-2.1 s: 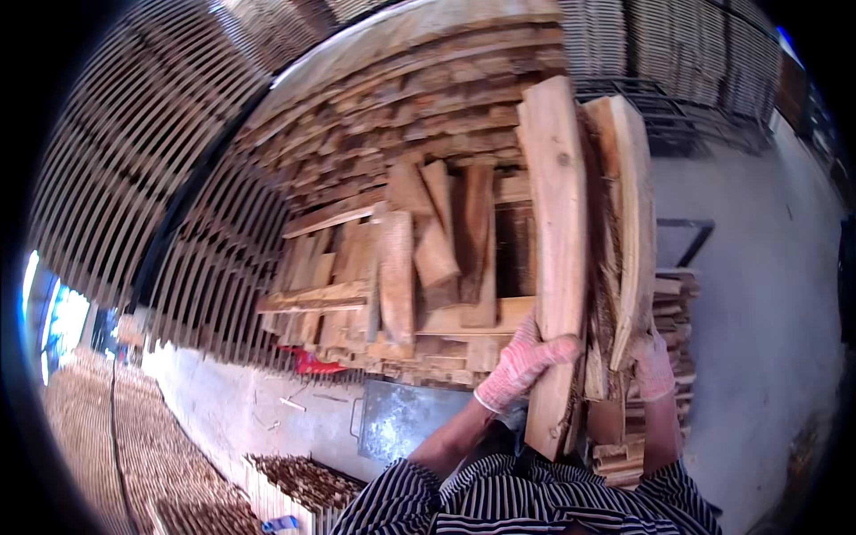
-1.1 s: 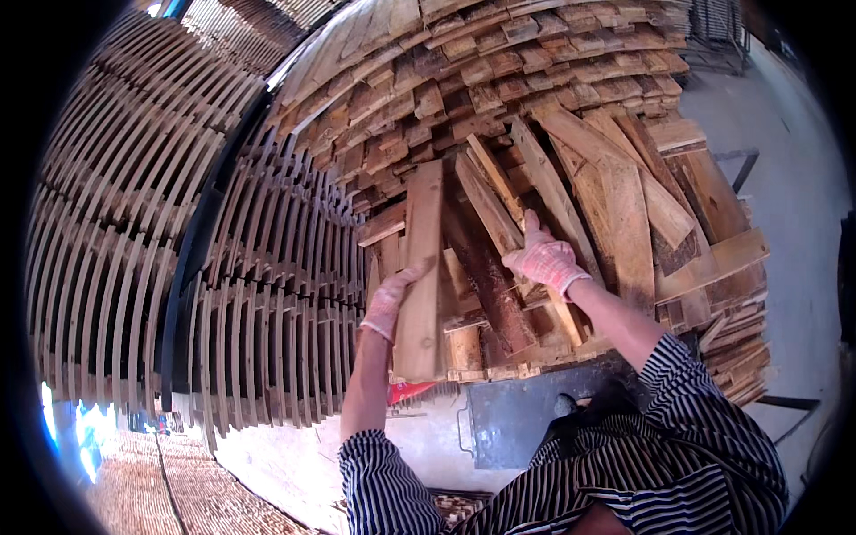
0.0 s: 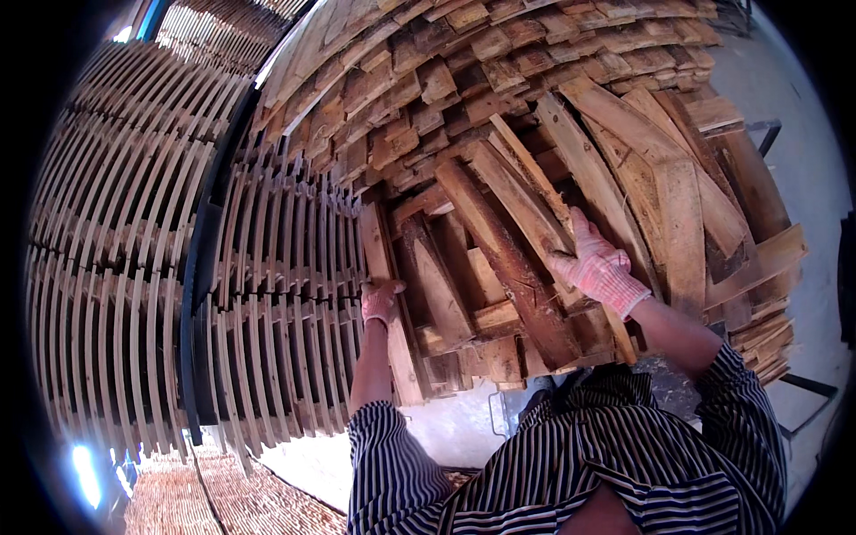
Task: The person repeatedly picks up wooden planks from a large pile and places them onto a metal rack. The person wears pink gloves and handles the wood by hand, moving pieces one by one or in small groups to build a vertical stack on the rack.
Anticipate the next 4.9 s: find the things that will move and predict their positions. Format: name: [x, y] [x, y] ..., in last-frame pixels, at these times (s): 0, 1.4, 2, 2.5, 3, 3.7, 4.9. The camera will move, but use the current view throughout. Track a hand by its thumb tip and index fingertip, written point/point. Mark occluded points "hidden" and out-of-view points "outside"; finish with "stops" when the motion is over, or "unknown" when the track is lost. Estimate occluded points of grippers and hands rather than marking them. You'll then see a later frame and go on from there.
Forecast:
bundle of mixed rough planks: [548, 221] [528, 227] [528, 227] hidden hidden hidden hidden
long pale plank: [388, 294] [405, 279] [410, 279] [403, 291] [400, 283] [413, 274] [400, 285]
dark reddish bark plank: [508, 261] [508, 261] [492, 268] [413, 297] stops
orange knotted plank: hidden hidden hidden [569, 213] [575, 220] [458, 271] [426, 192]
long greyish plank: [595, 187] [595, 187] [595, 187] [595, 187] [595, 187] [595, 187] [621, 209]
left hand: [396, 289]/[379, 283] [408, 261]/[395, 261] [409, 264]/[397, 262] [393, 254]/[395, 253] [387, 257]/[384, 255] [402, 255]/[404, 241] [400, 249]/[400, 247]
right hand: [552, 262]/[580, 209] [443, 292]/[445, 246] [463, 250]/[458, 204] [452, 225]/[451, 195] [514, 205]/[526, 185] [453, 242]/[464, 240] [620, 200]/[616, 166]

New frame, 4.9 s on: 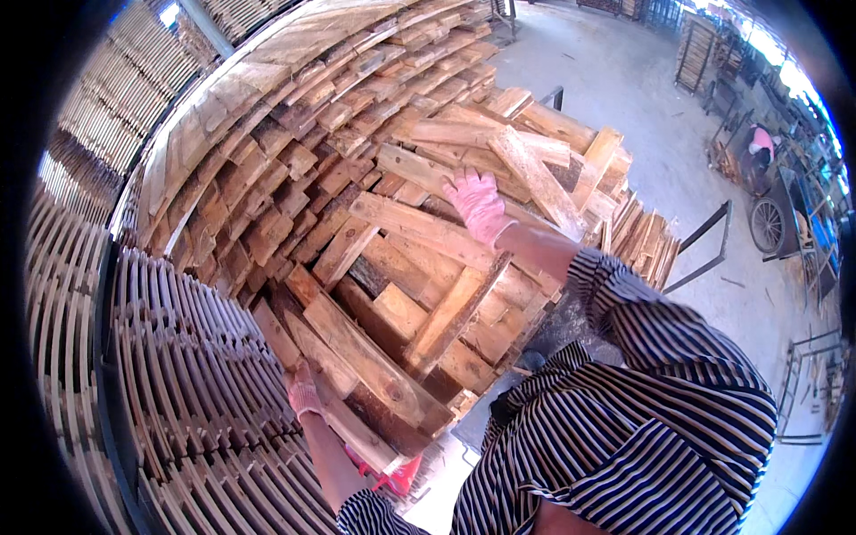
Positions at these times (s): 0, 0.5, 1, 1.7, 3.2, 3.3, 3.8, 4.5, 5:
flat light brown plank: [428, 233] [428, 233] [399, 246] [347, 308] hidden hidden hidden hidden hidden
long greyish plank: [468, 201] [392, 301] [376, 329] [376, 329] hidden hidden hidden hidden hidden
short pale board: [538, 183] [538, 183] [538, 183] [538, 183] [511, 154] [512, 128] [508, 130] hidden hidden
left hand: [301, 358]/[297, 361] [297, 383]/[291, 372] [304, 378]/[298, 365] [288, 364]/[287, 358] [440, 213]/[410, 196] [461, 201]/[435, 188] [535, 187]/[489, 167] [635, 261]/[621, 261] [623, 256]/[614, 262]
right hand: [463, 197]/[448, 175] [375, 312]/[380, 280] [406, 263]/[401, 221] [355, 304]/[365, 280] [516, 189]/[519, 150] [502, 151]/[498, 114] [489, 163]/[489, 122] [655, 232]/[655, 237] [655, 270]/[658, 277]

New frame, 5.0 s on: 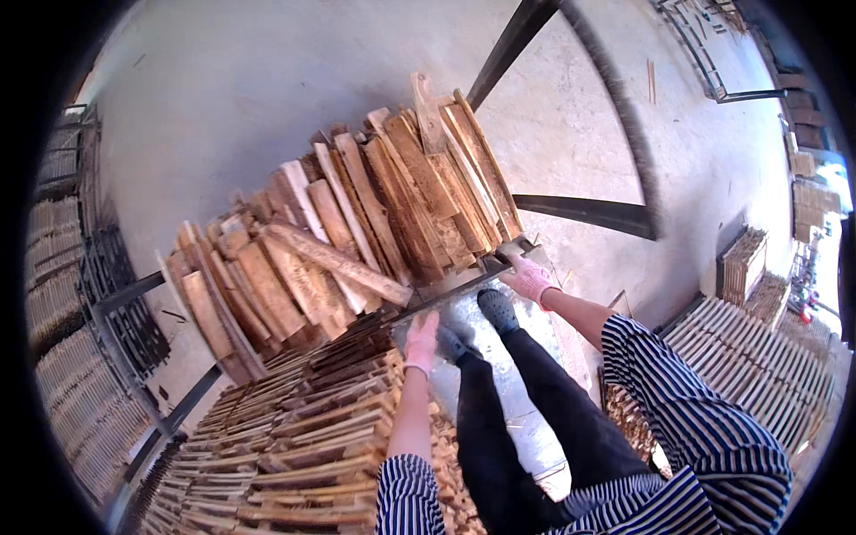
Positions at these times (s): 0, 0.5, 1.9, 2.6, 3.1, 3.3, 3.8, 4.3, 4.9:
bundle of bark-edged planks: [421, 181] [418, 191] [448, 307] outside hidden hidden outside outside hidden
left hand: [433, 312]/[430, 313] [427, 252]/[444, 248] [480, 363]/[468, 363] outside unknown
right hand: [501, 275]/[511, 257] [427, 209]/[457, 179] [483, 320]/[469, 329] outside unknown

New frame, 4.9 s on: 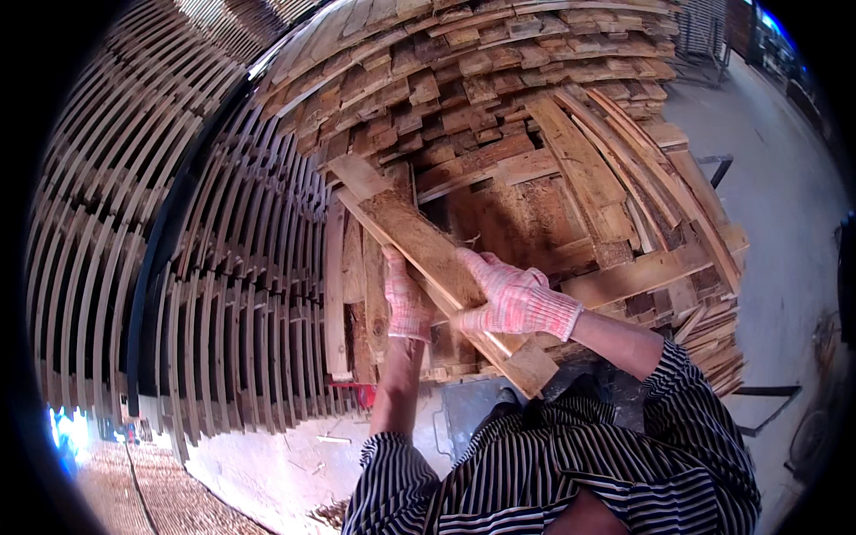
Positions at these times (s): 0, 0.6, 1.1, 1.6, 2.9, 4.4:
long tan plank with bark patch: [428, 254] [467, 244] [455, 252] [440, 262] [440, 262] hidden
long flat tan plank: [448, 305] [379, 286] [409, 274] [480, 249] [475, 245] hidden
left hand: [385, 247]/[409, 235] [342, 249]/[362, 241] [374, 224]/[401, 224] [354, 268]/[351, 254] [339, 267]/[336, 263] [507, 205]/[505, 199]
right hand: [463, 321]/[464, 250] [465, 292]/[481, 249] [394, 283]/[418, 233] [469, 248]/[481, 221] [454, 216]/[465, 200] [675, 183]/[676, 177]

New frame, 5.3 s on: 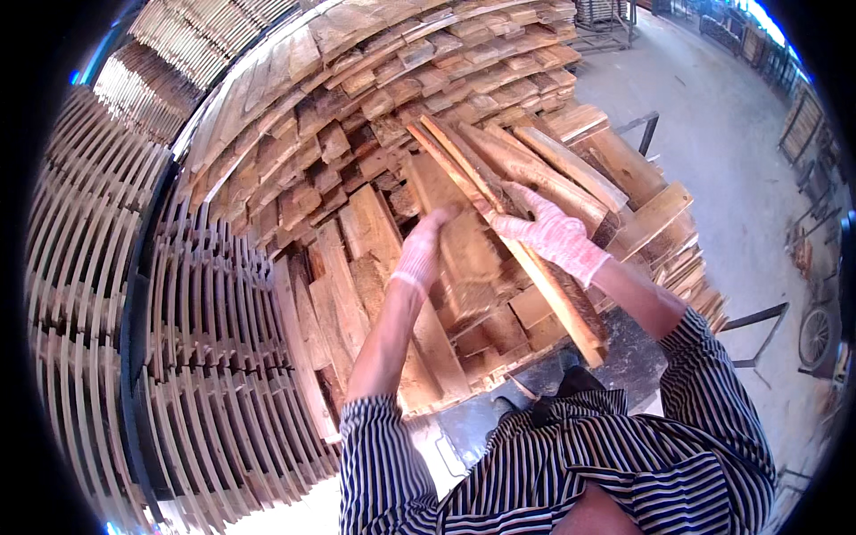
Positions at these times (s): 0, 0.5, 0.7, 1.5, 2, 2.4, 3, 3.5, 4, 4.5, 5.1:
bundle of bark-edged planks: [508, 234] [444, 274] [453, 268] [439, 273] [439, 273] [439, 273] [437, 269] [454, 261] hidden hidden hidden
short wide yellowish board: [461, 241] [352, 310] [354, 308] [345, 307] [343, 314] [360, 291] [375, 295] stops
short light tapered board: [555, 187] [555, 187] [555, 187] [514, 169] [575, 178] stops
left hand: [451, 208]/[460, 206] [338, 299]/[350, 290] [342, 296]/[355, 287] [329, 304]/[354, 289] [321, 308]/[326, 299] [358, 297]/[341, 302] [503, 352]/[467, 339] [493, 351]/[450, 340] [657, 314]/[657, 308] [672, 316]/[660, 323] [644, 250]/[631, 257]
right hand: [494, 224]/[511, 189] [425, 279]/[442, 237] [441, 273]/[454, 236] [534, 181]/[527, 152] [592, 166]/[598, 136] [490, 228]/[495, 195] [399, 241]/[408, 206] [449, 258]/[448, 211] [655, 323]/[651, 329] [690, 311]/[689, 316] [667, 283]/[678, 289]

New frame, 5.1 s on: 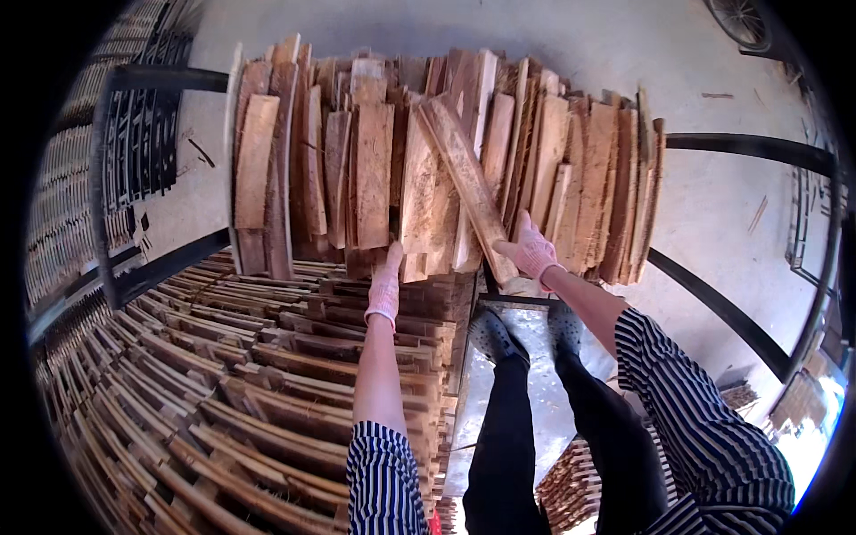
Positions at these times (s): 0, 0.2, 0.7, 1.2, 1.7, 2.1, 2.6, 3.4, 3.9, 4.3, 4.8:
bundle of brown planks: [448, 187] [434, 193] [440, 196] [496, 223] [569, 355] hidden hidden hidden hidden outside outside
long narrow bark-edged plank: hidden hidden hidden [525, 224] [598, 330] hidden hidden outside stops
left hand: [389, 256]/[388, 263] [378, 247]/[386, 262] [467, 275]/[463, 267] [495, 268]/[505, 264] [565, 446]/[536, 397] unknown
right hand: [489, 256]/[518, 219] [469, 249]/[500, 214] [456, 224]/[477, 209] [516, 270]/[516, 258] [598, 482]/[579, 391] unknown

